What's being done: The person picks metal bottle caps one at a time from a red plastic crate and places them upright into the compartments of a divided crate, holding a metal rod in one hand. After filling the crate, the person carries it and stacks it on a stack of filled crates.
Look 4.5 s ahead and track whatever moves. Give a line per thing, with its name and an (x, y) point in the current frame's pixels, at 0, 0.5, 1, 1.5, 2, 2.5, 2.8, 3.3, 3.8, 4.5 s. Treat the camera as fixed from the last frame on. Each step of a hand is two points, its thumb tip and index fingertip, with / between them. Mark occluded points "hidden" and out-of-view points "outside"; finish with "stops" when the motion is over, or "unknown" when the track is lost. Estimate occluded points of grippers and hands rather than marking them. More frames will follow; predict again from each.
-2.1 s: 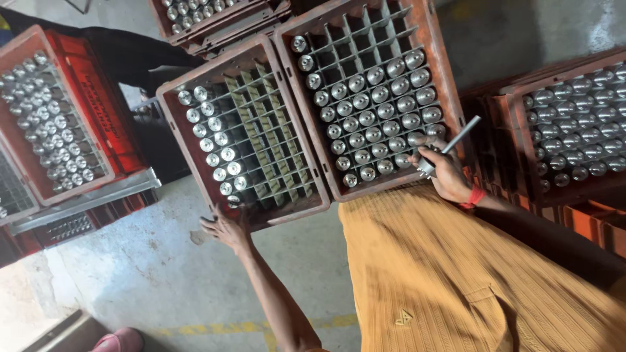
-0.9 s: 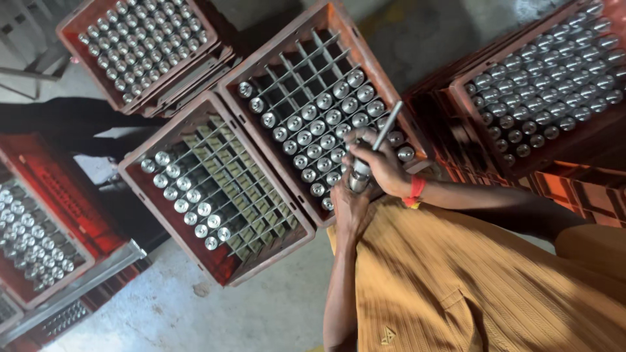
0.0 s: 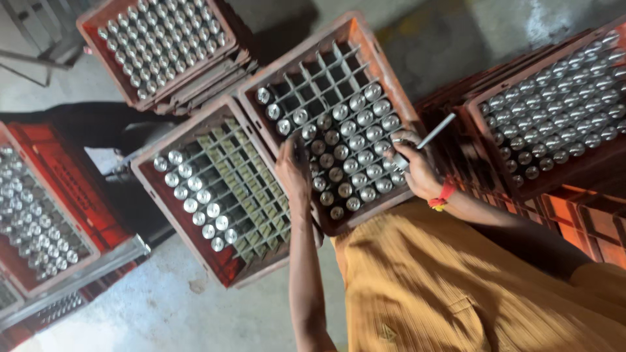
metal rod tool with cylindrical head: (421, 145) (419, 150) (399, 164) (391, 175) (439, 121) (435, 146) (422, 146) (400, 163) (391, 176) (423, 140)
shiny metal cylindrical cap: (231, 236) (230, 233) (290, 213) (375, 198) (289, 118) (289, 101) stops
shiny metal cylindrical cap: (217, 243) (217, 243) (217, 243) (217, 243) (217, 243) (217, 243) (215, 239) (277, 209) (378, 202) (276, 87)
left hand: (297, 146)/(297, 134) (246, 223)/(224, 230) (305, 198)/(303, 208) (385, 201)/(375, 190) (292, 122)/(275, 105) (247, 208)/(238, 206) (226, 230)/(207, 235) (295, 192)/(295, 204) (389, 209)/(386, 197) (283, 116)/(277, 99)
right hand: (397, 145)/(397, 140) (397, 152)/(395, 147) (374, 172)/(371, 166) (366, 176)/(363, 171) (414, 116)/(414, 111) (413, 144)/(411, 139) (400, 149)/(400, 145) (379, 167)/(376, 162) (365, 180)/(361, 175) (399, 139)/(398, 134)

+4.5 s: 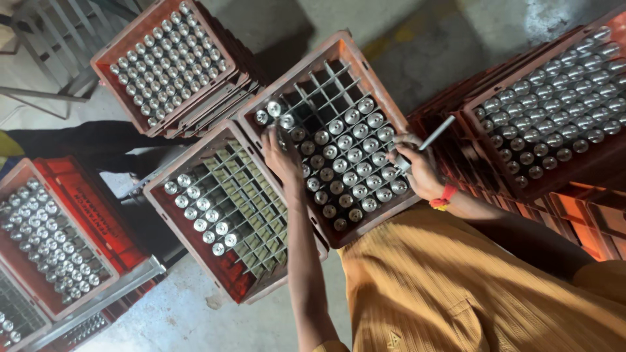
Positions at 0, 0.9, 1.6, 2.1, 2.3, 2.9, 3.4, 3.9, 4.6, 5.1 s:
metal rod tool with cylindrical head: (423, 147) (428, 161) (388, 183) (426, 137) (418, 153) (418, 152) (391, 165) (393, 171) (428, 129) (437, 149)
shiny metal cylindrical cap: (231, 240) (226, 266) (376, 211) (311, 132) (311, 123) stops
shiny metal cylindrical cap: (218, 248) (218, 248) (218, 248) (218, 248) (218, 248) (217, 246) (312, 202) (378, 200) (301, 118) (300, 110)
left hand: (284, 133)/(277, 118) (225, 269)/(217, 255) (392, 212)/(382, 201) (312, 138)/(298, 120) (307, 157)/(302, 142) (226, 236)/(208, 246) (325, 195)/(322, 196) (392, 205)/(378, 195) (303, 119)/(289, 102) (236, 211)/(219, 213)
right hand: (398, 147)/(397, 143) (406, 164)/(405, 158) (364, 189)/(359, 185) (401, 135)/(401, 131) (395, 153)/(394, 148) (398, 157)/(397, 151) (368, 171)/(363, 166) (371, 171)/(368, 169) (404, 127)/(404, 122) (414, 150)/(413, 146)

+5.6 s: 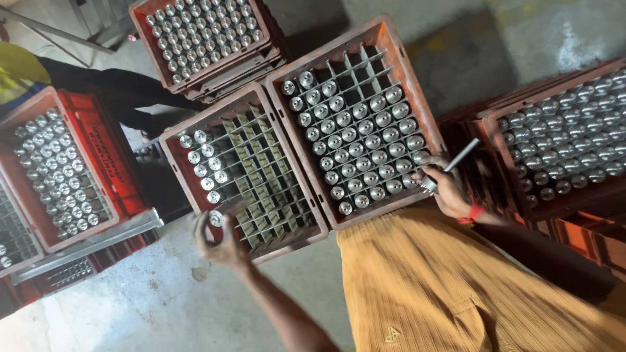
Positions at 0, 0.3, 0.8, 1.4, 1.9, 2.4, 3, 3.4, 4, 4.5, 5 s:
metal rod tool with cylindrical head: (447, 168) (399, 161) (402, 168) (436, 152) (438, 157) (420, 173) (402, 176) (433, 136) (460, 150) (435, 161) (403, 165)
shiny metal cylindrical cap: (218, 217) (347, 183) (385, 195) (323, 73) stops
shiny metal cylindrical cap: (213, 197) (213, 197) (213, 197) (213, 197) (213, 198) (265, 198) (387, 197) (378, 160) (353, 97) stops
shiny metal cylindrical cap: (221, 176) (221, 176) (221, 176) (221, 176) (221, 176) (221, 176) (221, 176) (221, 176) (221, 176) (216, 180) (335, 186)
left hand: (227, 213)/(209, 212) (361, 181)/(354, 183) (397, 207)/(389, 194) (322, 116)/(318, 103) (222, 190)/(202, 192) (258, 201)/(262, 192) (396, 205)/(389, 195) (383, 168)/(372, 153) (290, 143)/(284, 137) (223, 179)/(209, 180) (348, 184)/(343, 184)
right hand: (424, 168)/(423, 163) (378, 163)/(374, 158) (381, 170)/(379, 165) (412, 150)/(412, 145) (416, 157)/(416, 152) (401, 175)/(399, 168) (379, 174)/(374, 169) (410, 133)/(408, 129) (437, 144)/(436, 138) (415, 158)/(415, 154) (382, 165)/(378, 160)

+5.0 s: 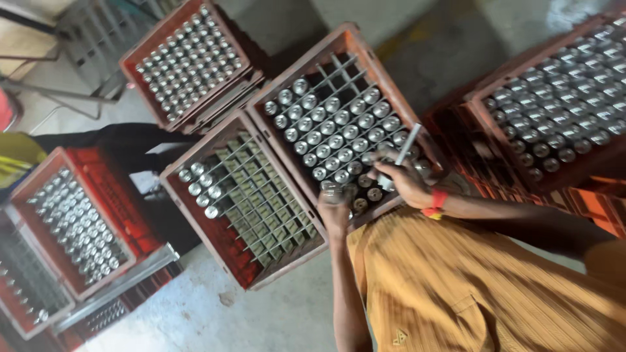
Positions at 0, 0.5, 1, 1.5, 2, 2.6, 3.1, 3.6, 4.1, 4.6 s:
metal rod tool with cylindrical head: (398, 161) (396, 172) (448, 126) (451, 152) (438, 157) (385, 166) (432, 122) (427, 149) (426, 156) (397, 164)
shiny metal cylindrical cap: (333, 194) (387, 195) (348, 101) stops
shiny metal cylindrical cap: (211, 211) (211, 211) (211, 211) (211, 211) (205, 230) (372, 196) (354, 151) (364, 88) stops
shiny metal cylindrical cap: (214, 192) (214, 192) (214, 192) (214, 192) (214, 192) (214, 192) (214, 192) (214, 192) (216, 195) (313, 191)
left hand: (348, 189)/(344, 190) (401, 203)/(394, 195) (344, 120)/(348, 99) (252, 200)/(235, 200) (213, 223)/(198, 229) (385, 201)/(375, 190) (366, 154)/(346, 146) (330, 146)/(326, 138) (225, 192)/(209, 194) (332, 187)/(332, 190)
right hand: (378, 164)/(373, 161) (375, 177)/(369, 172) (424, 125)/(424, 118) (428, 154)/(424, 149) (416, 160)/(413, 154) (364, 170)/(360, 166) (409, 121)/(408, 115) (406, 150)/(405, 145) (405, 157)/(404, 153) (378, 169)/(371, 162)

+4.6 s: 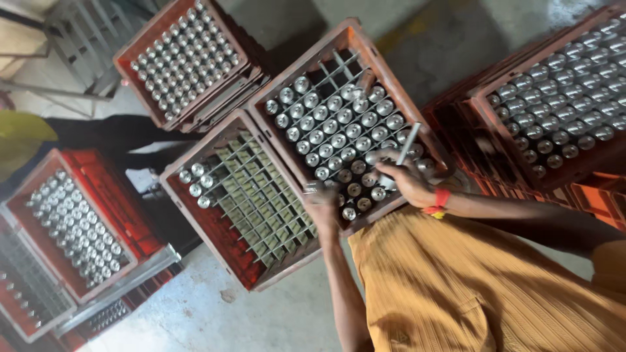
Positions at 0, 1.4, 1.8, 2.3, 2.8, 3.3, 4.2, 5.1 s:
metal rod tool with cylindrical head: (399, 161) (385, 119) (394, 120) (428, 158) (405, 170) (453, 114) (433, 148) (397, 153)
shiny metal cylindrical cap: (315, 191) (325, 88) stops
shiny metal cylindrical cap: (203, 201) (203, 201) (205, 204) (243, 221) (388, 195) (330, 125) (312, 72) (312, 72)
shiny metal cylindrical cap: (206, 181) (206, 181) (206, 181) (206, 181) (206, 181) (206, 181) (209, 183) (380, 180)
left hand: (333, 186)/(333, 188) (270, 165)/(257, 165) (210, 198)/(189, 196) (260, 208)/(252, 206) (405, 207)/(399, 192) (343, 127)/(322, 113) (224, 178)/(209, 184) (394, 179)/(378, 166)
right hand: (379, 167)/(373, 160) (363, 114)/(361, 115) (373, 119)/(369, 117) (408, 165)/(407, 158) (381, 170)/(379, 167) (428, 110)/(426, 103) (413, 151)/(411, 146) (375, 154)/(372, 151)

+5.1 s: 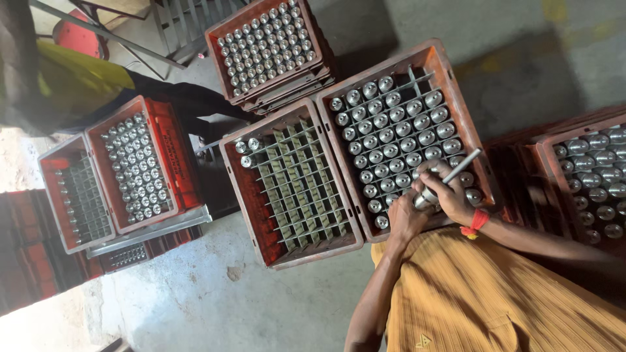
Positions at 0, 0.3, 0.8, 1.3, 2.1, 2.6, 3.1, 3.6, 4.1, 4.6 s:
metal rod tool with cylindrical head: (445, 181) (478, 161) (486, 177) (496, 172) (474, 170) (454, 177) (523, 142) (494, 178) (508, 184) (499, 195)
shiny metal cylindrical cap: (423, 201) (419, 191) (415, 97) (411, 92) stops
shiny metal cylindrical cap: (246, 161) (246, 161) (246, 161) (248, 164) (308, 177) (430, 197) (391, 136) (398, 87) (408, 83) (408, 83)
shiny metal cylindrical cap: (254, 144) (254, 144) (254, 144) (254, 144) (254, 144) (254, 144) (254, 144) (254, 144) (257, 149) (236, 185)
left hand: (434, 206)/(421, 190) (427, 202)/(422, 189) (403, 122)/(409, 104) (256, 161)/(233, 158) (319, 169)/(319, 168) (441, 205)/(429, 185) (408, 134)/(382, 121) (394, 106)/(399, 85) (270, 150)/(244, 147) (250, 181)/(237, 179)
right hand: (422, 177)/(420, 173) (452, 153)/(452, 151) (462, 172)/(461, 167) (471, 166)/(470, 163) (454, 167)/(450, 162) (432, 171)/(430, 168) (493, 135)/(488, 132) (471, 172)/(469, 168) (484, 178)/(482, 174) (472, 192)/(473, 187)

